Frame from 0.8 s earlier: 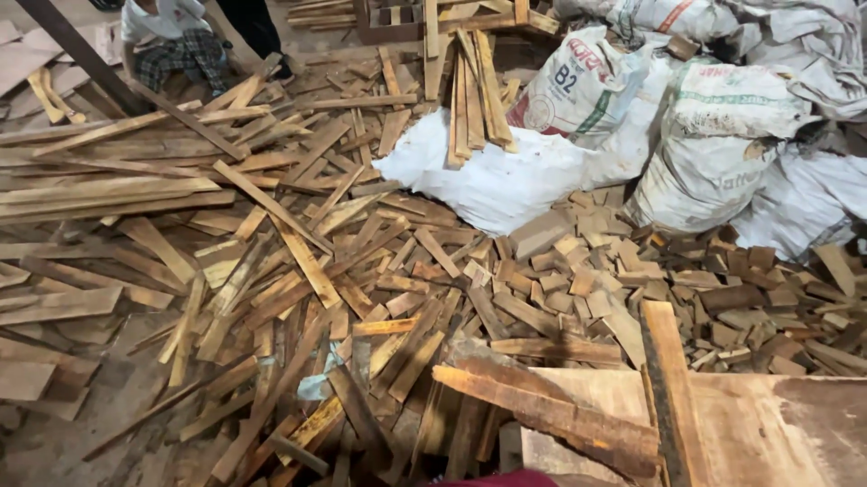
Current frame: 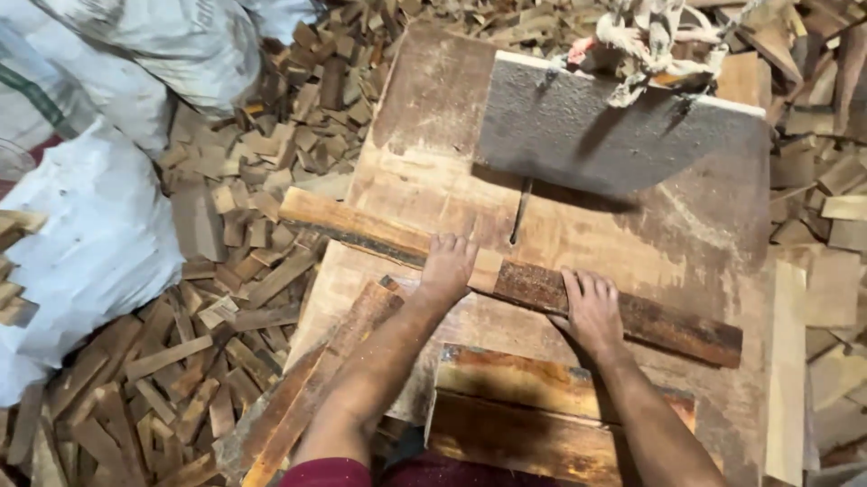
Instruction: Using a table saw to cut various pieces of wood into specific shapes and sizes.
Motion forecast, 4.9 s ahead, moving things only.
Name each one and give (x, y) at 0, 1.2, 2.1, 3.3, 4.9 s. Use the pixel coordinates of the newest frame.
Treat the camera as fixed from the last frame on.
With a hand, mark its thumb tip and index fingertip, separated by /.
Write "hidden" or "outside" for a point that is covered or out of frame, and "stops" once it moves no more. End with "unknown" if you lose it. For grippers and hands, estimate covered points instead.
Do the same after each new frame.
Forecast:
long bark-edged wooden plank: (509, 279) (514, 248) (517, 219) (513, 206) (373, 245)
left hand: (468, 274)/(472, 240) (475, 244)/(480, 220) (479, 214)/(484, 193) (488, 189)/(487, 187) (436, 296)/(453, 266)
right hand: (551, 309)/(569, 265) (559, 291)/(575, 236) (561, 261)/(575, 208) (558, 241)/(577, 193) (639, 292)/(645, 276)

